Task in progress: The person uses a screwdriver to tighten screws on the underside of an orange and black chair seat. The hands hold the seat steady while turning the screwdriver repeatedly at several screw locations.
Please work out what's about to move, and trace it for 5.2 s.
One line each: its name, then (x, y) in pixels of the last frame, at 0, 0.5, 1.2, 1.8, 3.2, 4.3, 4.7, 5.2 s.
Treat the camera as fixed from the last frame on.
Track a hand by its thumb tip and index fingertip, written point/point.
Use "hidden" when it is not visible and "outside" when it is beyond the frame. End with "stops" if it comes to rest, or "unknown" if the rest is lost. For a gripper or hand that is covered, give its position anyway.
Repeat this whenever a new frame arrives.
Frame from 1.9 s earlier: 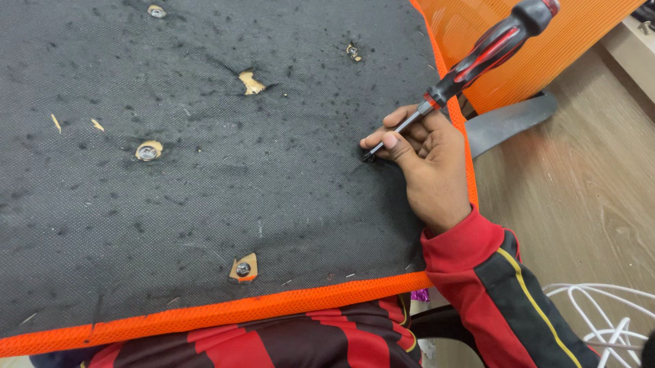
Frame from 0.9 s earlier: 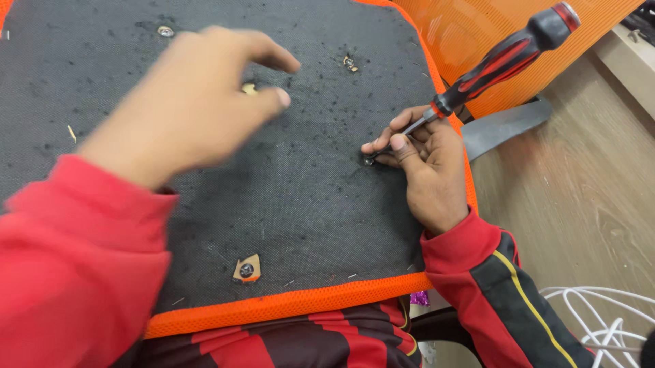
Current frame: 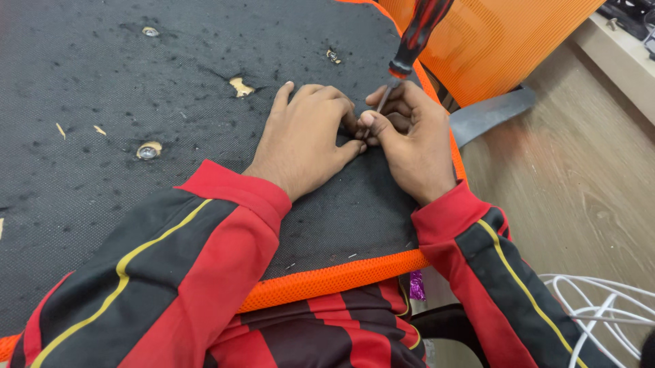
left hand: (358, 147)/(347, 133) (356, 151)/(342, 146) (358, 149)/(345, 140) (363, 151)/(337, 150) (389, 198)/(377, 190) (352, 146)/(345, 115) stops
right hand: (369, 113)/(373, 103) (370, 111)/(378, 103) (378, 102)/(374, 94) (371, 109)/(376, 101) (373, 117)/(369, 98) stops

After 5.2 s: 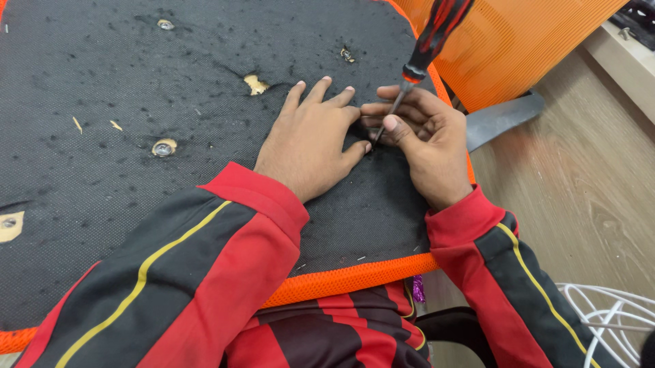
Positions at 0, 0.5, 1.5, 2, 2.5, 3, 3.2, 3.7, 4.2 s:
red and black screwdriver: (424, 53) (411, 54) (432, 57) (428, 59) (432, 55) (434, 58) (426, 55) (465, 54) (477, 56)
left hand: (365, 147)/(357, 115) (365, 147)/(355, 115) (362, 147)/(356, 114) (363, 147)/(355, 112) (363, 147)/(355, 114) (362, 147)/(353, 112) (362, 147)/(352, 114) (391, 185)/(380, 175) (409, 226)/(424, 201)
right hand: (388, 119)/(385, 98) (389, 120)/(386, 103) (386, 116)/(388, 105) (384, 120)/(385, 102) (387, 116)/(388, 102) (384, 117)/(390, 102) (388, 120)/(384, 103) (403, 108)/(411, 96) (414, 106)/(422, 96)

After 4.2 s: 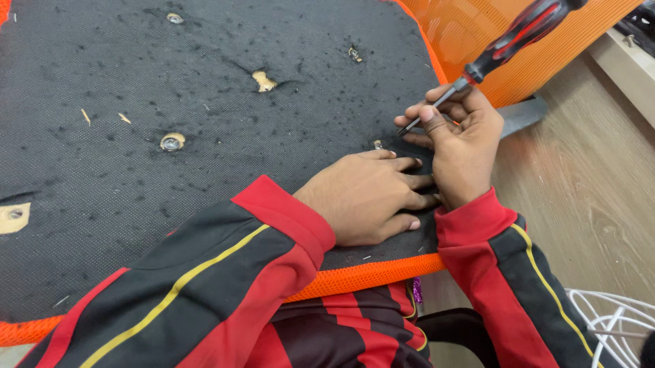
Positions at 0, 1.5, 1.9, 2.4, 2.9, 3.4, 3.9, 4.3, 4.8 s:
red and black screwdriver: (490, 58) (477, 61) (483, 67) (472, 63) (448, 53) (453, 55) (455, 57) (459, 59) (459, 62)
left hand: (417, 227)/(432, 202) (376, 152)/(368, 139) (375, 151)/(365, 137) (374, 151)/(365, 138) (362, 132)/(362, 127) (352, 123)/(356, 110) (354, 123)/(349, 93) (347, 122)/(322, 67) (330, 106)/(280, 46)
right hand: (425, 107)/(432, 97) (405, 116)/(414, 104) (406, 116)/(416, 105) (400, 117)/(408, 105) (397, 114)/(402, 102) (401, 116)/(400, 102) (404, 118)/(399, 103) (399, 118)/(401, 108) (400, 117)/(392, 108)

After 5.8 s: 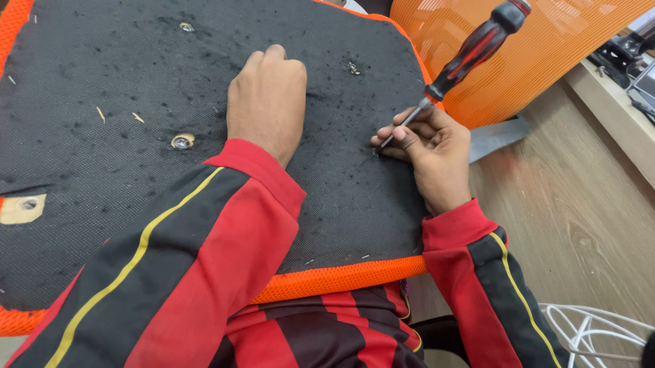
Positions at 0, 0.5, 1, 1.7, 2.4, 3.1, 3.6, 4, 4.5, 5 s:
left hand: (281, 90)/(287, 89) (299, 96)/(308, 72) (374, 164)/(367, 156) (368, 162)/(370, 161) (368, 159)/(367, 160) (372, 164)/(369, 160) stops

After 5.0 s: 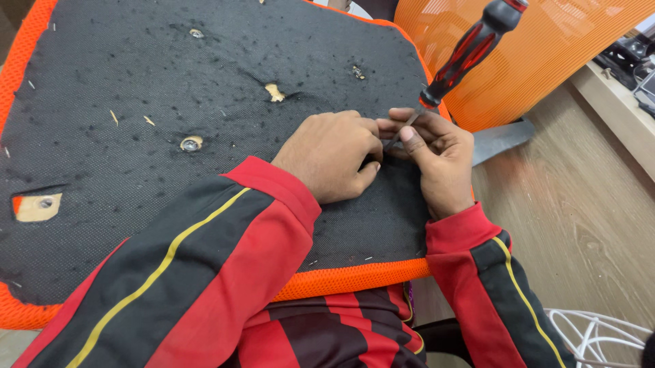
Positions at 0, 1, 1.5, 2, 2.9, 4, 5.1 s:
red and black screwdriver: (447, 78) (453, 76) (455, 78) (454, 78) (452, 75) (497, 86) (451, 72)
left hand: (374, 167)/(371, 164) (374, 161)/(369, 161) (375, 161)/(369, 159) (371, 152)/(363, 151) (341, 172)/(342, 121) (372, 197)/(375, 127) (351, 161)/(355, 123)
right hand: (403, 130)/(397, 118) (402, 126)/(402, 118) (401, 126)/(403, 120) (399, 129)/(403, 122) (393, 132)/(399, 123) (432, 148)/(434, 139) (402, 131)/(402, 116)

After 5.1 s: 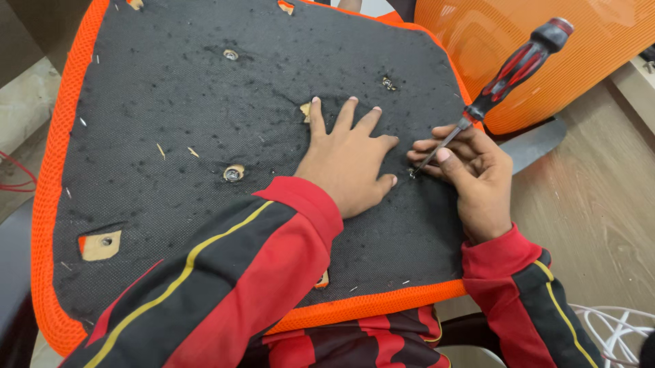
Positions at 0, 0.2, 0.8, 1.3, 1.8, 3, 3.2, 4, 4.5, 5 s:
red and black screwdriver: (493, 93) (501, 101) (496, 107) (494, 107) (498, 112) (495, 105) stops
left hand: (383, 182)/(387, 141) (402, 190)/(400, 159) (408, 204)/(411, 189) (407, 209)/(417, 189) (420, 247)/(424, 185) (416, 249)/(425, 180) stops

